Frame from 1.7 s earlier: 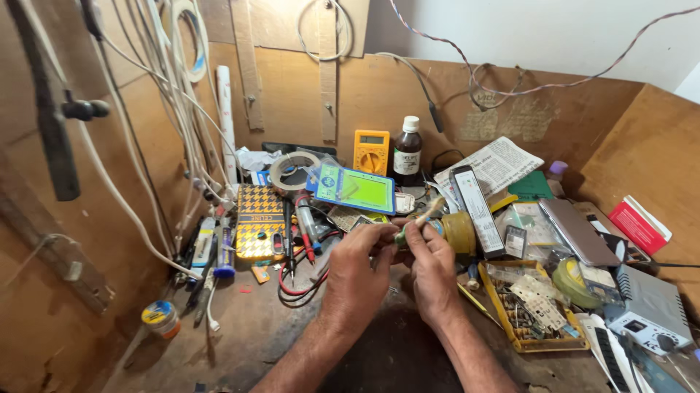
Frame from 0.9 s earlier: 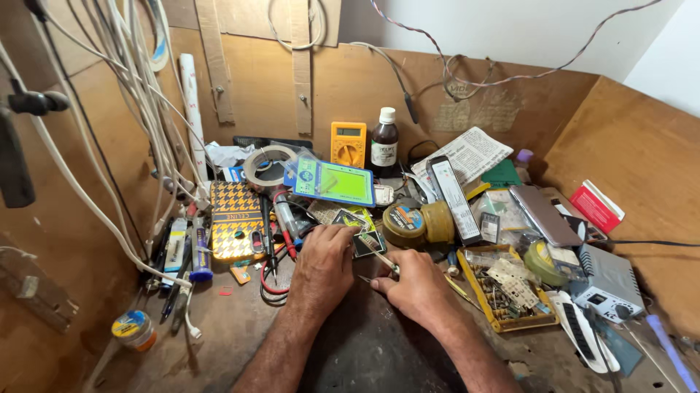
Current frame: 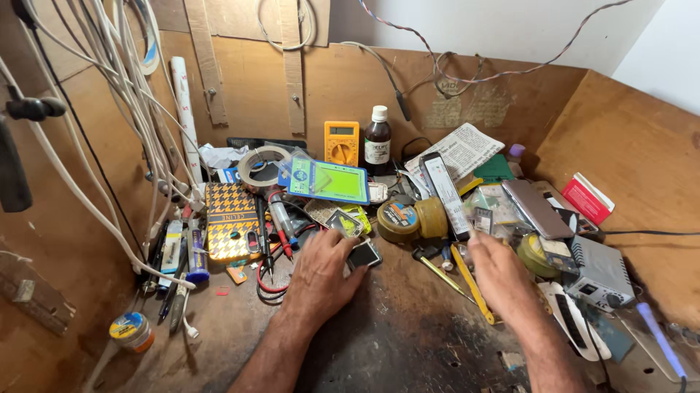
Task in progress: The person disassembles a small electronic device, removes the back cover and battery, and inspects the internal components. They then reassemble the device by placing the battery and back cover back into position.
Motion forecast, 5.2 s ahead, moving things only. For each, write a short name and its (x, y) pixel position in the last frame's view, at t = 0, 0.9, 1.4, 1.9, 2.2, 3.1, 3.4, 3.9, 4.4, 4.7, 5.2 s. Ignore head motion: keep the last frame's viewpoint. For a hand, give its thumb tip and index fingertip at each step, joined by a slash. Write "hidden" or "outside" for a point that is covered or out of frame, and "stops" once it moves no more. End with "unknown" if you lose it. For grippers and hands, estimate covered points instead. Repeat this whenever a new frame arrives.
toothbrush with green and white handle: hidden (374, 257) (376, 257) (412, 269) (380, 258) (405, 266) (406, 273) (447, 287) stops
small thin metal blade: hidden hidden hidden hidden hidden hidden hidden hidden hidden (488, 251) (372, 260)
right hand: (470, 244)/(470, 239) (377, 266)/(370, 245) (386, 273)/(377, 251) (413, 281)/(408, 263) (382, 270)/(377, 248) (401, 273)/(408, 258) (399, 275)/(412, 263) (478, 268)/(487, 265) (490, 264)/(493, 265) (488, 260)/(489, 246) (379, 259)/(377, 250)

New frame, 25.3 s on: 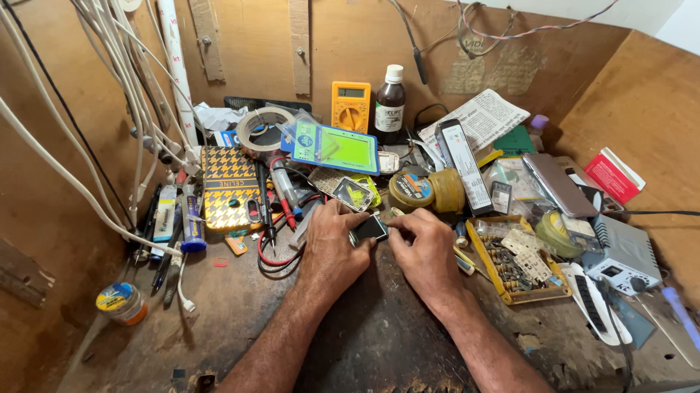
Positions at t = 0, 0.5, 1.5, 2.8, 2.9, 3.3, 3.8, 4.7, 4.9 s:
phone circuit board with small screen: (366, 228) (367, 231) (370, 223) (373, 208) (372, 207) (397, 198) (408, 192) stops
beige phone front housing: (341, 188) (341, 188) (341, 188) (341, 188) (341, 188) (341, 188) (358, 193) (329, 149) (354, 204)
left hand: (375, 244)/(366, 215) (375, 246)/(368, 207) (375, 234)/(364, 197) (357, 207)/(359, 200) (358, 208)/(360, 201) (359, 200)/(360, 189) (339, 210)/(366, 180) (344, 140)/(332, 139) (353, 169)/(363, 177)
right hand: (392, 231)/(392, 223) (399, 224)/(400, 212) (515, 225)/(521, 216) (362, 230)/(383, 201) (362, 229)/(382, 201) (382, 211)/(404, 194) (394, 201)/(417, 189) stops

